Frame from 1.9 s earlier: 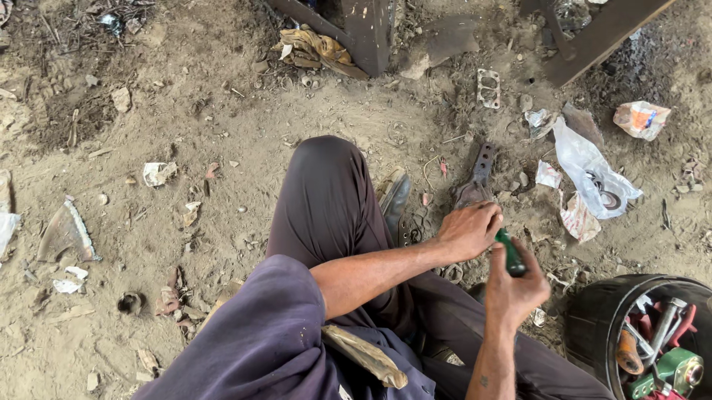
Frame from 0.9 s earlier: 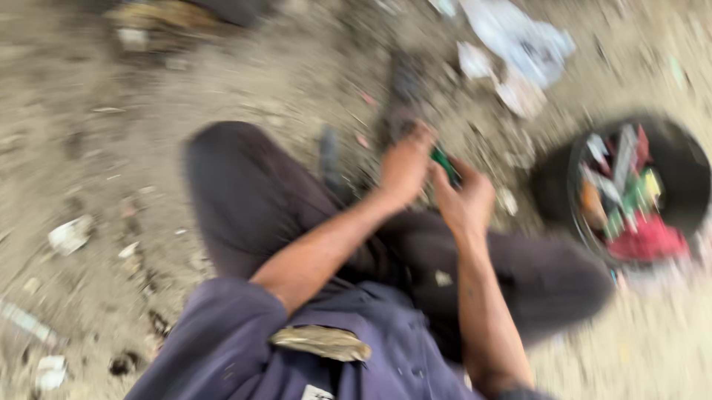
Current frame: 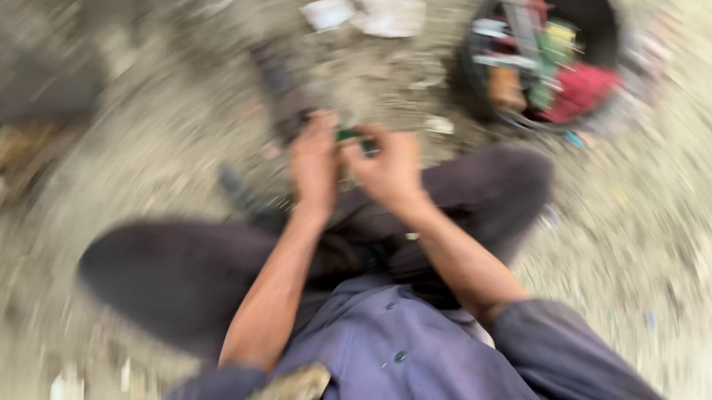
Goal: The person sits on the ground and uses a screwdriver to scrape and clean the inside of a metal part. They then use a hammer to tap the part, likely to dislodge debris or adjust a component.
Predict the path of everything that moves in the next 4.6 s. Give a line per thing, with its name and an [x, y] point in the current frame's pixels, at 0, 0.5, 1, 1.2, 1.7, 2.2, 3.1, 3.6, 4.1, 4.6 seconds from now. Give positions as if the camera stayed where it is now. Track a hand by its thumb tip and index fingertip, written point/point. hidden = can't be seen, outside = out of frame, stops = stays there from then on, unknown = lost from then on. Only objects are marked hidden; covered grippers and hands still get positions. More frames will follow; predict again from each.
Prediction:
green-handled screwdriver: [345, 134] [323, 131] [339, 126] [343, 122] [343, 122] [339, 122] [339, 121] [338, 122] [333, 124] [334, 128]
left hand: [332, 143]/[325, 112] [333, 147]/[317, 123] [324, 132]/[318, 105] [340, 131]/[330, 101] [345, 129]/[336, 99] [345, 136]/[333, 103] [339, 133]/[327, 101] [348, 135]/[323, 105] [340, 130]/[325, 100] [344, 134]/[325, 105]
right hand: [345, 145]/[354, 126] [313, 152]/[318, 126] [338, 141]/[346, 119] [345, 128]/[353, 112] [348, 129]/[354, 113] [345, 137]/[350, 115] [341, 131]/[350, 113] [343, 132]/[345, 113] [335, 140]/[339, 116] [336, 140]/[338, 121]

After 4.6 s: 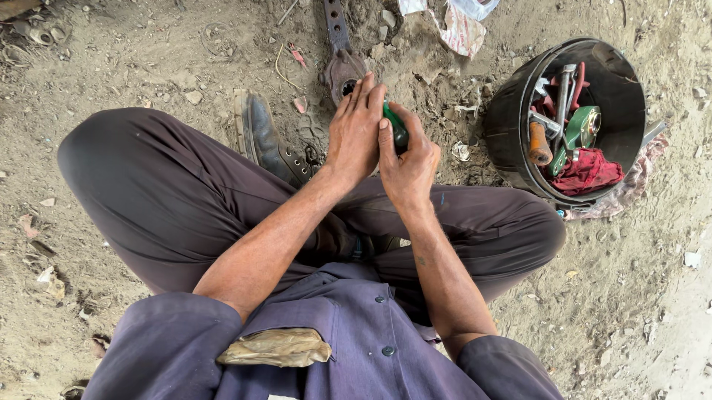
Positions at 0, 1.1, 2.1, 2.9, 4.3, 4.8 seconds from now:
left hand: [379, 119]/[376, 84] [376, 117]/[383, 76] [376, 120]/[384, 78] [371, 109]/[373, 83] [362, 106]/[378, 80] [360, 110]/[372, 81]

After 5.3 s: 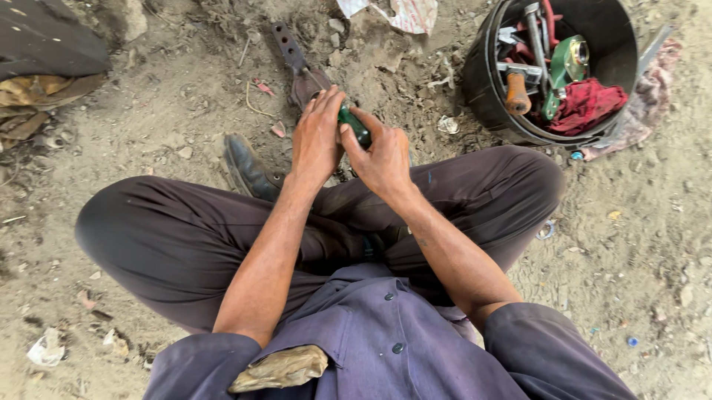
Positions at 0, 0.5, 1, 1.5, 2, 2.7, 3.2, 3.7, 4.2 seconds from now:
green-handled screwdriver: [345, 114] [345, 117] [352, 119] [350, 116] [351, 120] [348, 119] [353, 116] [353, 132] [342, 136]
left hand: [334, 126]/[338, 93] [337, 127]/[341, 92] [343, 128]/[346, 95] [340, 125]/[345, 91] [340, 125]/[343, 94] [336, 124]/[344, 92] [340, 129]/[346, 93] [347, 137]/[349, 107] [338, 141]/[336, 117]
right hand: [346, 128]/[354, 108] [344, 130]/[352, 110] [350, 125]/[358, 112] [352, 123]/[357, 112] [347, 124]/[354, 114] [350, 121]/[355, 113] [351, 124]/[358, 115] [352, 137]/[360, 127] [338, 141]/[349, 130]

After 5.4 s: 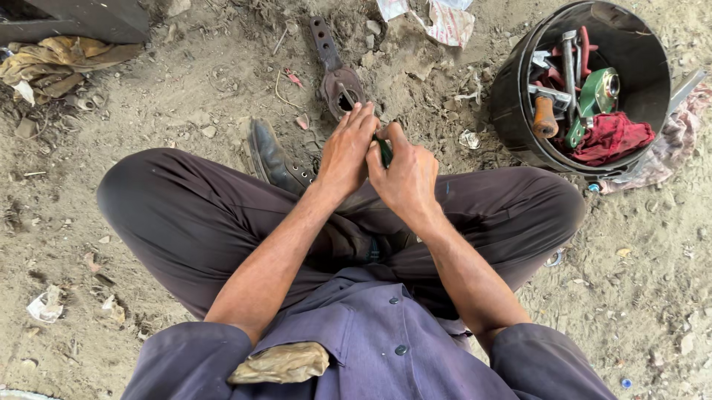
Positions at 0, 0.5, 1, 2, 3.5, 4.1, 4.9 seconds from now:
green-handled screwdriver: [380, 141] [383, 137] [381, 143] [378, 139] [380, 141] [380, 130] [375, 123]
left hand: [371, 142]/[373, 122] [370, 140]/[373, 114] [370, 139]/[372, 116] [368, 138]/[372, 115] [369, 144]/[370, 124] [367, 139]/[373, 104] [374, 129]/[372, 96]
right hand: [373, 142]/[383, 134] [376, 141]/[386, 134] [375, 143]/[384, 137] [376, 147]/[383, 132] [377, 149]/[386, 136] [386, 134]/[389, 125] [368, 118]/[382, 84]

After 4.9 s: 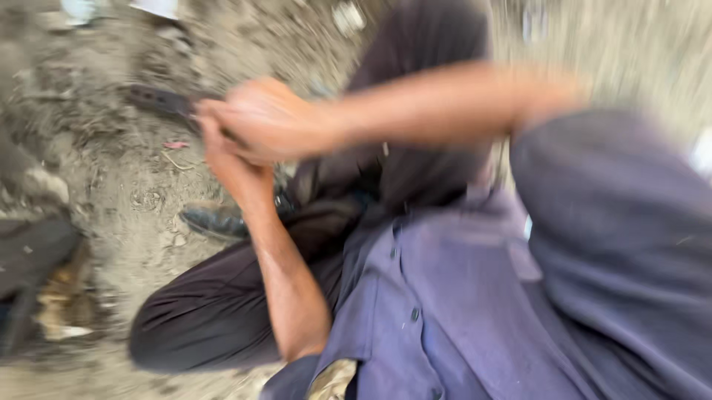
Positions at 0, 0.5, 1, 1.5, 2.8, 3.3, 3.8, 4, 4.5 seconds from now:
green-handled screwdriver: [228, 133] hidden hidden hidden [196, 51] [141, 59] [151, 83] [147, 99] [154, 100]
rusty metal lever with splined hole: [184, 108] [184, 108] [184, 108] [184, 108] [184, 108] [199, 112] [220, 105] stops
left hand: [250, 124]/[215, 104] [227, 133]/[194, 118] [221, 133]/[238, 124] [245, 105]/[236, 90] [158, 121]/[121, 103] [113, 130]/[117, 122] [125, 111]/[155, 109] [126, 116]/[159, 113] [133, 114]/[167, 120]
right hand: [217, 137]/[190, 101] [185, 151]/[160, 131] [221, 143]/[222, 122] [203, 147]/[202, 131] [172, 50]/[183, 43] outside [106, 3]/[152, 40] [97, 32]/[138, 63] [101, 31]/[138, 65]

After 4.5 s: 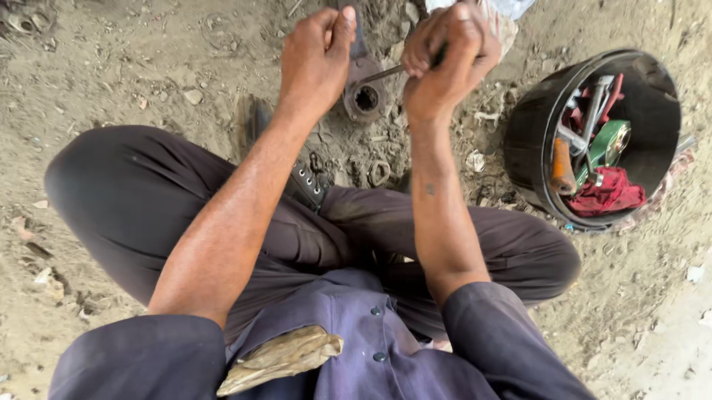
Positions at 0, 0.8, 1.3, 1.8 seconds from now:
green-handled screwdriver: [407, 67] [429, 72] [423, 74] [436, 72]
left hand: [349, 14]/[348, 45] [349, 10]/[351, 25] [346, 21]/[341, 45] [343, 29]/[338, 46]
right hand: [471, 14]/[439, 45] [497, 38]/[462, 48] [484, 26]/[448, 44] [503, 24]/[479, 11]

